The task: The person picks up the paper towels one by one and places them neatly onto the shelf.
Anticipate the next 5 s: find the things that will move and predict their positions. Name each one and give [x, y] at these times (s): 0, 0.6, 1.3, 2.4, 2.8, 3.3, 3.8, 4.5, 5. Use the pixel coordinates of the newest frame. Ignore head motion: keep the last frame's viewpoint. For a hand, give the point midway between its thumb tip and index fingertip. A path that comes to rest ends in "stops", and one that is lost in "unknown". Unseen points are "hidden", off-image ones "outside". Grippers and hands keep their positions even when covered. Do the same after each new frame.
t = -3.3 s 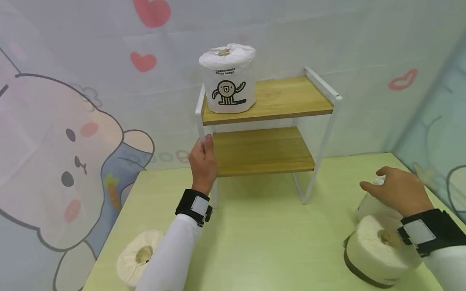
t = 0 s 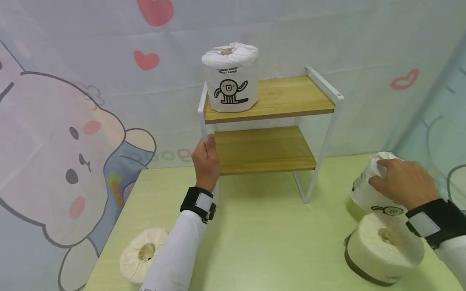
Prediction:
white wrapped paper roll with cartoon print: [379, 186] [378, 183] [375, 178] [366, 173] [363, 172] [359, 170] [358, 167] [354, 165] [351, 163]
right hand: [371, 169] [370, 164] [369, 158] [360, 154] [358, 153] [355, 152] [353, 149] [348, 148] [347, 145]

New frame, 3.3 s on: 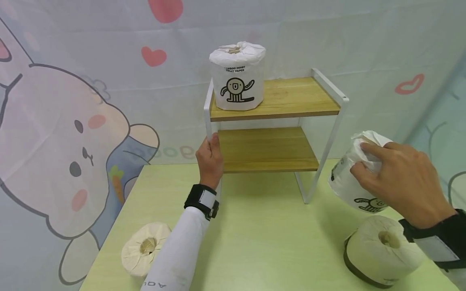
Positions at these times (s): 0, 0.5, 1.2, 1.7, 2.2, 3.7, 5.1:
white wrapped paper roll with cartoon print: [363, 172] [361, 169] [358, 167] [355, 164] [354, 157] [352, 141] [348, 129]
right hand: [358, 155] [357, 151] [352, 150] [351, 147] [354, 140] [349, 131] [345, 120]

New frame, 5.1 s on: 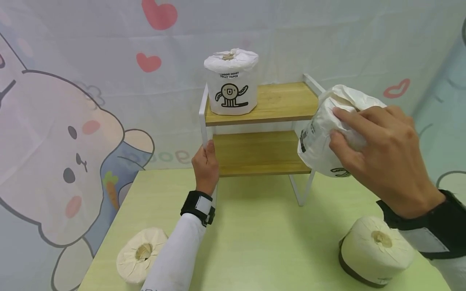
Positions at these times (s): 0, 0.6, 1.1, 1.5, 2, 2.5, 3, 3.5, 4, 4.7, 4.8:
white wrapped paper roll with cartoon print: [339, 132] [337, 126] [333, 121] [331, 115] [330, 111] [326, 107] [325, 105] [321, 104] [317, 103] [313, 102] [313, 101]
right hand: [335, 124] [333, 118] [330, 113] [329, 109] [327, 105] [323, 103] [319, 102] [314, 103] [308, 102] [306, 107] [306, 108]

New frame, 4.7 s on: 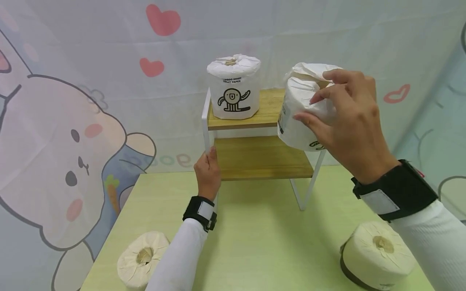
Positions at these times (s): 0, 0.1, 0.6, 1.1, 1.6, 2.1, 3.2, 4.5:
white wrapped paper roll with cartoon print: [315, 107] [315, 106] [318, 105] [315, 102] [311, 97] [307, 92] [303, 87] [295, 82]
right hand: [308, 112] [308, 113] [312, 113] [310, 116] [305, 107] [303, 101] [298, 93] [297, 80]

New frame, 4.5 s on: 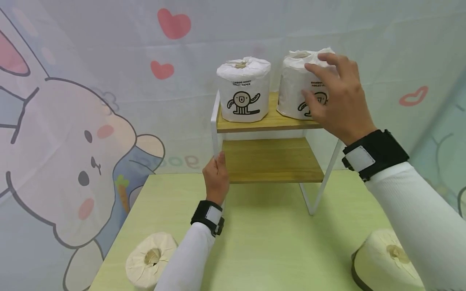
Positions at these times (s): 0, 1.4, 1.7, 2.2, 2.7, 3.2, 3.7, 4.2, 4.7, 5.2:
right hand: [309, 82] [315, 80] [315, 80] [316, 81] [320, 86] [322, 97] [326, 109] [329, 122] [334, 129] [338, 131]

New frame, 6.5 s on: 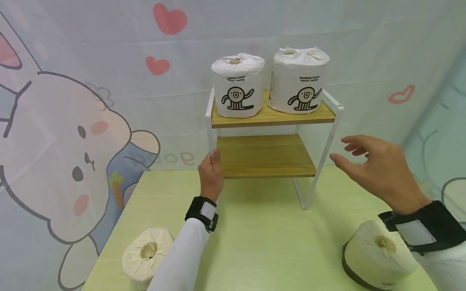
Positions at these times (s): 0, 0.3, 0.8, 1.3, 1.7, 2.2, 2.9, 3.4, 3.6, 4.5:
right hand: [336, 150] [337, 156] [339, 163] [342, 168] [342, 173] [342, 178] [342, 187] [341, 192] [343, 195] [347, 204]

